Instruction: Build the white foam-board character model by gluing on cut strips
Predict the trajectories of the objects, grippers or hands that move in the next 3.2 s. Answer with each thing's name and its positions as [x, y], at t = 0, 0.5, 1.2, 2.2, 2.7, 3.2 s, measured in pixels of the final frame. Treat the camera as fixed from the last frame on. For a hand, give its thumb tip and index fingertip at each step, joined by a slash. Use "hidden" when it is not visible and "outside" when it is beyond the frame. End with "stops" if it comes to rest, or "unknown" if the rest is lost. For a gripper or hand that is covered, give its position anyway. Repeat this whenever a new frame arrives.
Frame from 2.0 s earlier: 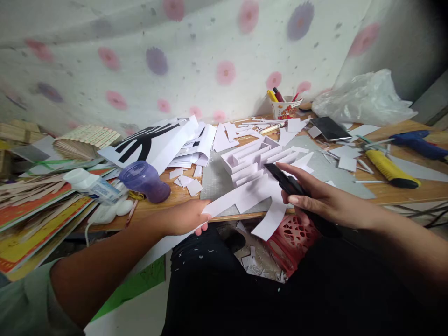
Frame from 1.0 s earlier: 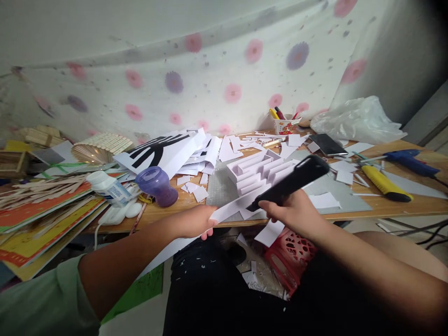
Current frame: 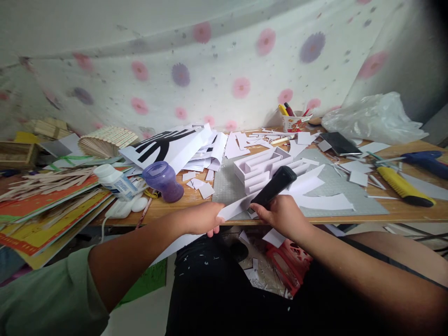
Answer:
black utility knife: [273, 189] [268, 190] [367, 170] [353, 181] [348, 185] [362, 184]
long white foam-board strip: [224, 214] [225, 212] [224, 212] [207, 233] [190, 255] hidden
short white foam-board piece: hidden hidden hidden hidden [293, 215] [314, 216]
right hand: [253, 204]/[269, 219] [249, 205]/[265, 220] [292, 171]/[288, 174] unknown

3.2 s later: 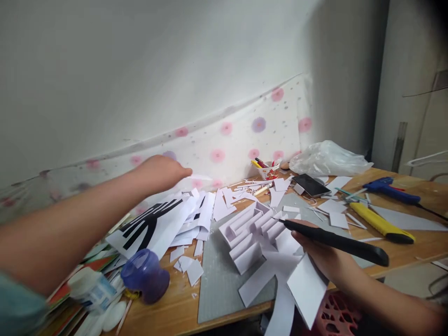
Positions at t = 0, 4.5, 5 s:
black utility knife: [333, 240] hidden [362, 232]
short white foam-board piece: [307, 289] hidden [403, 294]
purple plastic cup: [145, 275] [164, 256] [157, 272]

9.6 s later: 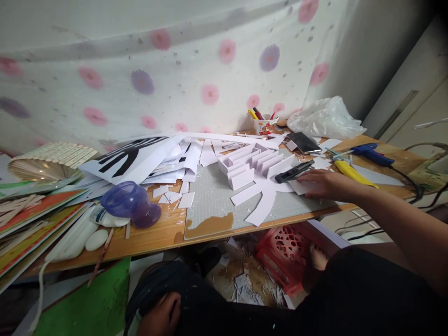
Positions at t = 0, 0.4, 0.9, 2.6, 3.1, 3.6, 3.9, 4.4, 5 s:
left hand: [176, 303]/[181, 307] [179, 304]/[181, 307] [183, 298]/[185, 302] [144, 246]/[151, 241] [194, 206]/[195, 197] [231, 186]/[228, 172] [232, 176]/[233, 171] [208, 204]/[236, 203] [217, 211]/[235, 199]

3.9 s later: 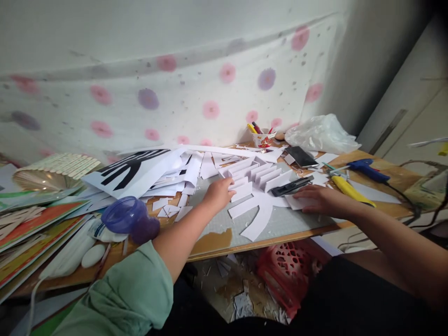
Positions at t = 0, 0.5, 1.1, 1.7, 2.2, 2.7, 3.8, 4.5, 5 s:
left hand: [232, 192]/[233, 187] [208, 220]/[236, 219] [216, 228]/[235, 216] [227, 218]/[222, 218] [235, 223]/[224, 214] [227, 215]/[221, 213] [155, 250]/[155, 255] [157, 244]/[151, 263] [154, 247]/[148, 269]

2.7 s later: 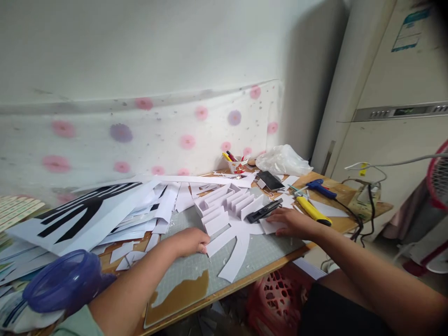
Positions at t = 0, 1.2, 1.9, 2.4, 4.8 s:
left hand: [204, 253]/[198, 251] [107, 325]/[106, 332] [111, 314]/outside [105, 320]/outside [146, 282]/[147, 294]

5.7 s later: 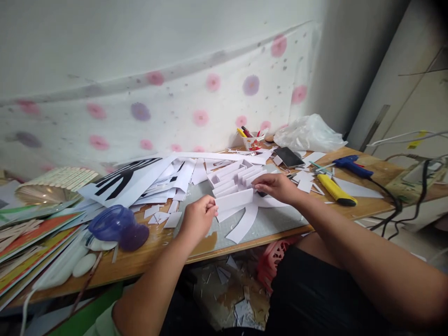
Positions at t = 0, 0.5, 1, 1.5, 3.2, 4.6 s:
left hand: [215, 207]/[215, 208] [218, 202]/[220, 199] [214, 207]/[217, 210] [198, 217]/[202, 221] [217, 204]/[220, 207] [217, 205]/[224, 206]
right hand: [255, 186]/[251, 187] [248, 186]/[244, 186] [243, 192]/[239, 192] [248, 198]/[245, 198] [239, 192]/[237, 193] [239, 192]/[236, 193]

